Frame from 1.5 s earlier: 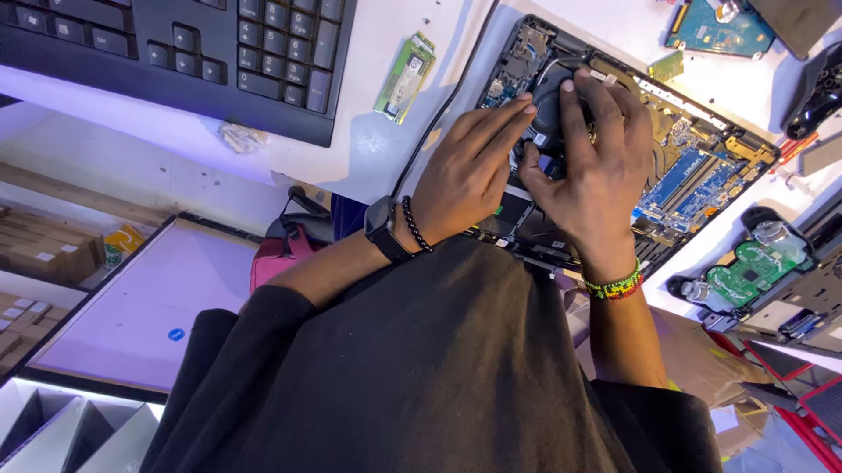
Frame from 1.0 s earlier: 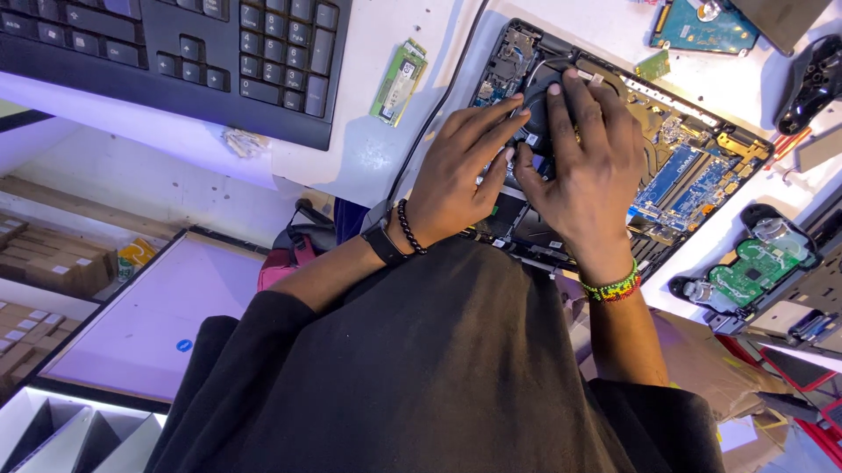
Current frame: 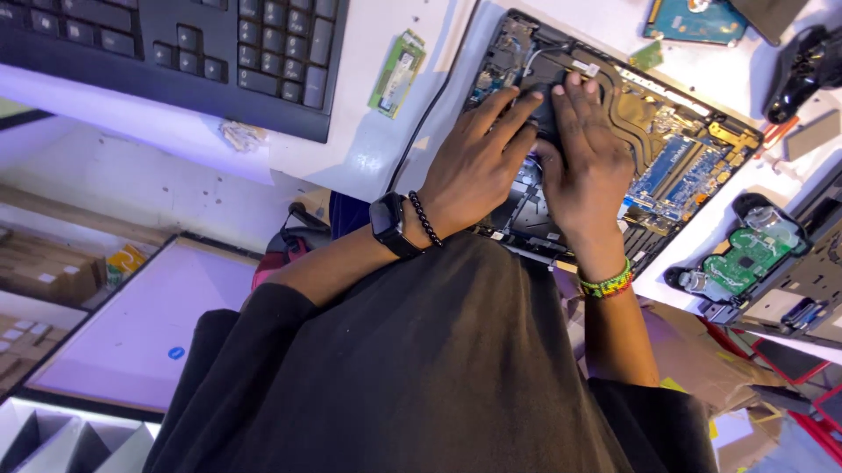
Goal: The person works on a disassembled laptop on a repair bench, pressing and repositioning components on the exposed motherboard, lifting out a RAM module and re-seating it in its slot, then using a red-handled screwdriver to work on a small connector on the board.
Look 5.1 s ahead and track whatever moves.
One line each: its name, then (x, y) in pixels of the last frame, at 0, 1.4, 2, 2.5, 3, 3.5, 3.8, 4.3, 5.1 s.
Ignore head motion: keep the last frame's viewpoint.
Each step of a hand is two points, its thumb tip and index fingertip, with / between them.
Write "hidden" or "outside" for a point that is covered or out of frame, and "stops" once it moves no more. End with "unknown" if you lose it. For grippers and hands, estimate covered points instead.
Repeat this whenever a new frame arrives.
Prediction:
black and white antenna cable: hidden hidden (552, 184) (521, 186) (528, 186) (519, 166) (524, 167) (531, 168) (531, 168)
left hand: (516, 146)/(529, 132) (556, 148)/(607, 94) (522, 138)/(593, 99) (479, 159)/(509, 150) (475, 165)/(491, 156) (518, 173)/(500, 168) (558, 170)/(548, 140) (561, 133)/(560, 103) (568, 131)/(600, 76)
right hand: (539, 130)/(557, 89) (529, 201)/(555, 166) (574, 169)/(617, 136) (568, 157)/(574, 152) (561, 191)/(551, 172) (535, 185)/(540, 163) (596, 148)/(598, 109) (567, 159)/(584, 110) (532, 181)/(561, 120)

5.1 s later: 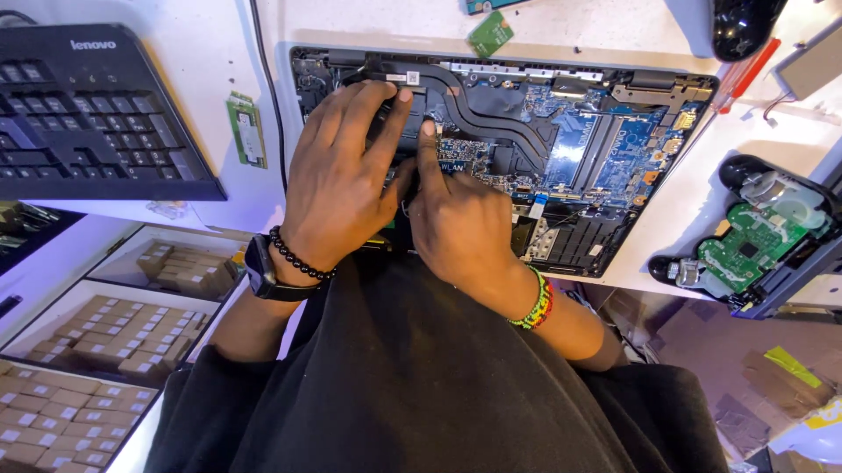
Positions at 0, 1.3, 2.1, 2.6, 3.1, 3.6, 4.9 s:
left hand: (410, 151)/(406, 91) (415, 171)/(395, 99) (391, 149)/(403, 94) (351, 130)/(389, 101) (373, 114)/(386, 114) unknown
right hand: (420, 197)/(427, 126) (439, 209)/(453, 180) (431, 220)/(440, 189) (404, 209)/(415, 177) (424, 225)/(421, 209) (429, 232)/(419, 218) (427, 213)/(425, 183)

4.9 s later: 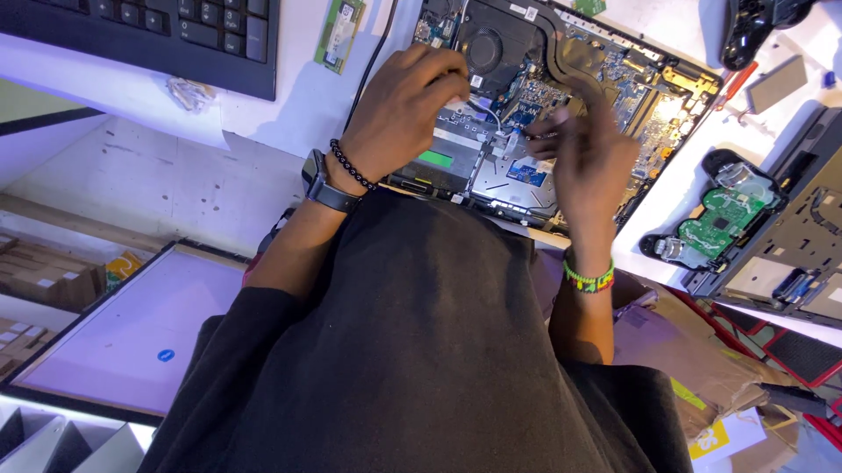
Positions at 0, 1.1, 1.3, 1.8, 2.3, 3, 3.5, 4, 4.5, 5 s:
black and white antenna cable: (483, 112) (470, 113) (470, 113) (470, 113) (470, 113) (470, 113) (489, 111) (508, 109) (486, 116) (484, 122)
left hand: (445, 98)/(466, 89) (482, 85)/(476, 55) (484, 87)/(478, 59) (480, 90)/(471, 54) (487, 88)/(477, 57) (485, 91)/(477, 55) (516, 106)/(527, 68) (531, 75)/(526, 71) (511, 83)/(513, 84) (520, 88)/(518, 79)
right hand: (553, 111)/(552, 88) (510, 76)/(530, 66) (510, 71)/(531, 54) (510, 69)/(521, 74) (508, 87)/(517, 86) (507, 87)/(528, 79) (543, 117)/(550, 111) (515, 114)/(525, 95) (496, 128)/(516, 98) (456, 159)/(485, 121)

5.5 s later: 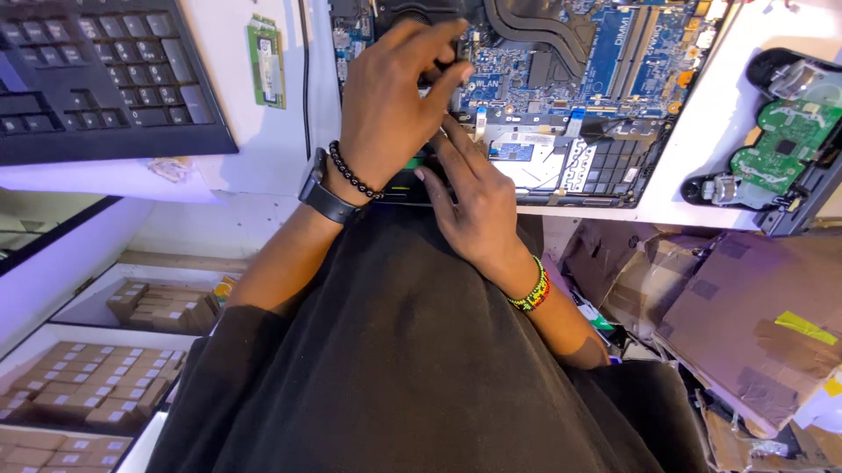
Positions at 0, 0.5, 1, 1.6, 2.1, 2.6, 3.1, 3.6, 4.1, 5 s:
black and white antenna cable: (428, 119) (425, 116) (423, 113) (408, 118) (409, 101) (428, 117) (446, 120) hidden hidden (392, 96)
left hand: (470, 66)/(465, 31) (471, 69)/(463, 59) (407, 122)/(414, 114) (383, 126)/(392, 116) (385, 71)/(378, 23) (435, 65)/outside (429, 64)/(460, 10) (449, 68)/(482, 28) (460, 64)/(468, 47) (453, 133)/(475, 83)
right hand: (422, 169)/(432, 131) (440, 208)/(443, 157) (519, 108)/(525, 69) (449, 63)/(449, 28) (424, 129)/(427, 104) (438, 128)/(440, 120) (466, 133)/(472, 123) (487, 156)/(499, 124) (664, 206)/(674, 193) (618, 150)/(599, 119)

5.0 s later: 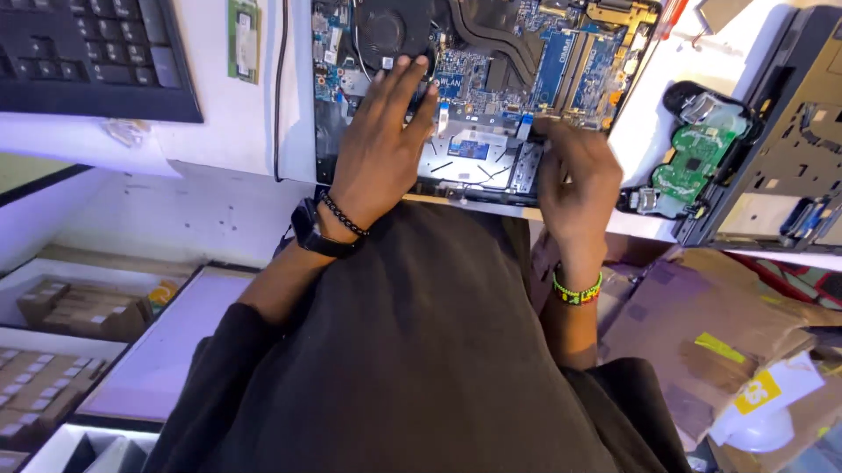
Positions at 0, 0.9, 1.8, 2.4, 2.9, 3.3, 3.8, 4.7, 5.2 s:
green RAM module: (243, 41) (243, 41) (243, 41) (243, 41) (218, 40) (212, 48) (213, 70) (369, 113) (410, 140)
red-handled screwdriver: (660, 41) (660, 41) (752, 220) (782, 247) (808, 215) (787, 208) (790, 217) (668, 97) (657, 78)
left hand: (417, 129)/(439, 82) (403, 132)/(433, 99) (204, 10)/outside outside (238, 54)/(203, 20) (229, 61)/(181, 4) (224, 57)/(199, 36) (385, 134)/(378, 61) (423, 167)/(429, 89)
right hand: (556, 151)/(541, 123) (635, 99)/(639, 91) (799, 243)/(818, 236) (814, 258)/(833, 255) (830, 240)/(837, 229) (814, 227)/(821, 218) (822, 235)/(821, 225) (645, 139)/(662, 120) (640, 122)/(660, 114)

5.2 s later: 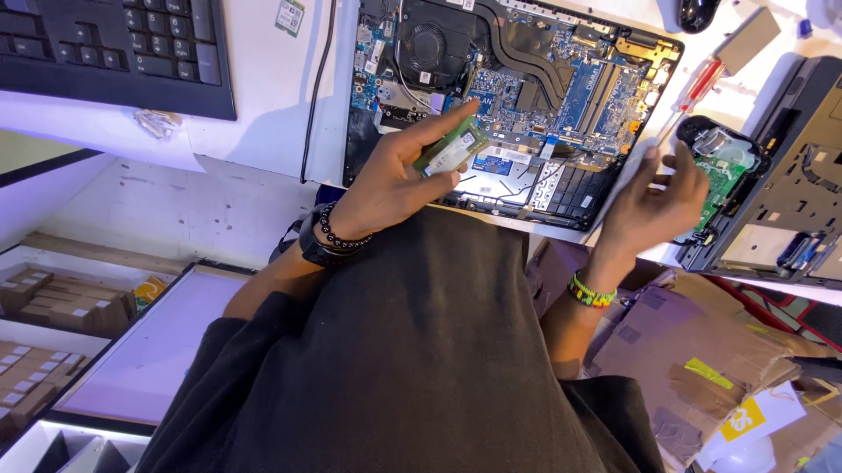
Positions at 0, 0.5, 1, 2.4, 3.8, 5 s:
green RAM module: (451, 150) (517, 178) (587, 178) (621, 94) (615, 95) (615, 93)
left hand: (460, 177)/(474, 103) (494, 199)/(539, 141) (572, 161)/(580, 124) (569, 125)/(590, 72) stops
right hand: (660, 149)/(680, 142) (550, 184)/(557, 150) (572, 185)/(574, 169) (624, 108)/(629, 92) (622, 104)/(623, 101) (622, 105)/(624, 102)

